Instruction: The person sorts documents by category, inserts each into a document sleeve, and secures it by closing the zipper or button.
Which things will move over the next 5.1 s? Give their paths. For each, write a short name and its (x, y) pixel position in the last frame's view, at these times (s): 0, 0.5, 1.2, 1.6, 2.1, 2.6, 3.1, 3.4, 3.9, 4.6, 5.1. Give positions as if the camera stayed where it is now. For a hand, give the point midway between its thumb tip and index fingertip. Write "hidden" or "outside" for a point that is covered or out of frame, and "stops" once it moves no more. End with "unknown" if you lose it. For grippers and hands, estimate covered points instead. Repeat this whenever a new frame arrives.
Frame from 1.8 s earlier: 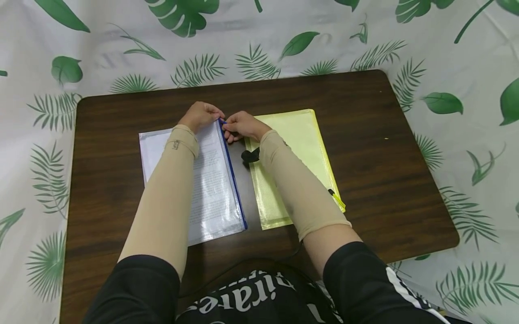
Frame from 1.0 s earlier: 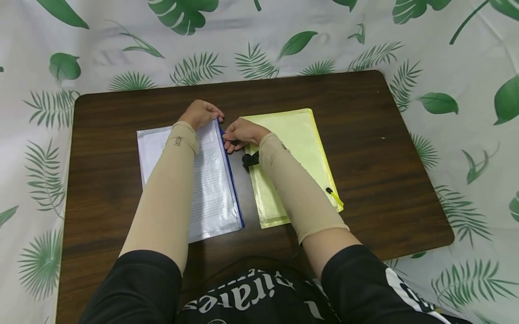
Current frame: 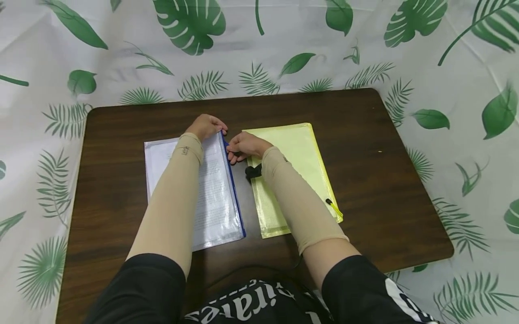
yellow zipper document sleeve: (290, 179) (290, 179) (290, 179) (290, 179) (290, 179) (290, 179) (300, 191) stops
right hand: (229, 152) (230, 158) (230, 159) (231, 160) (231, 164) stops

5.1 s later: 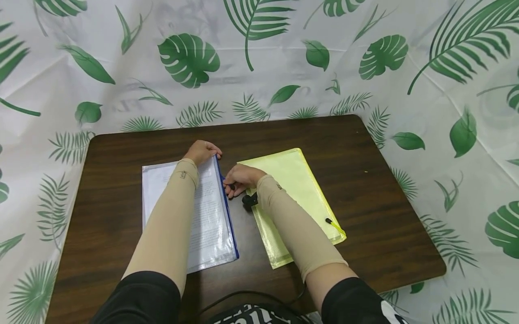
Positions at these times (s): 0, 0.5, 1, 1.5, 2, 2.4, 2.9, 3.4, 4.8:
right hand: (226, 186) (230, 191) (230, 191) (230, 191) (231, 196) (230, 195) (234, 200) (233, 200) (235, 204)

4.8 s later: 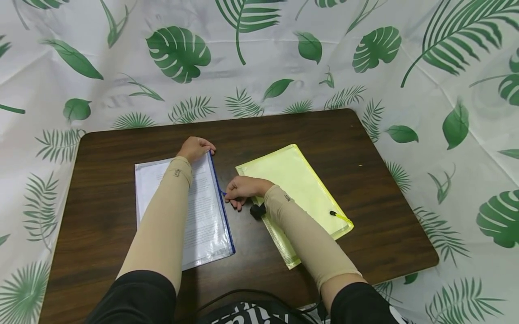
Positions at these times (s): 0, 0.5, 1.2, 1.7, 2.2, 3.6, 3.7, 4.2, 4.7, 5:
right hand: (229, 201) (227, 199) (233, 205) (233, 205) (236, 211) (237, 209) (237, 209) (238, 211) (241, 217) (241, 217)

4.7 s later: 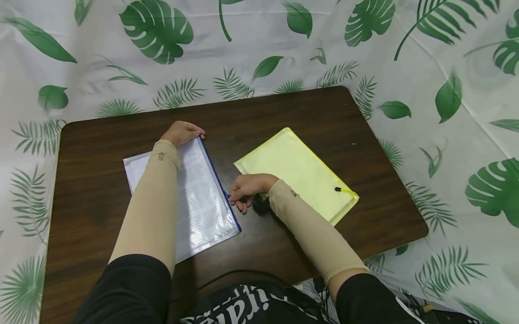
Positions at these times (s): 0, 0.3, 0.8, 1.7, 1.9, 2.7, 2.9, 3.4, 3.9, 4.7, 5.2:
right hand: (235, 203) (235, 203) (240, 210) (242, 213) (243, 213) (242, 213) (243, 213) (249, 218) (249, 218) (255, 222) (254, 222)

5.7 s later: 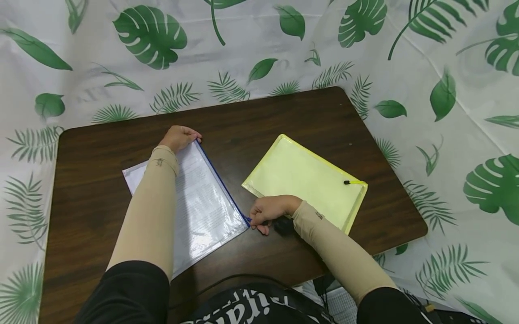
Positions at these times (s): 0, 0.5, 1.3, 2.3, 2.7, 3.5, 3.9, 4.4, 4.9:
right hand: (255, 227) (255, 227) (261, 231) (261, 230) (266, 234) (265, 234) (269, 233) (268, 233) (253, 221)

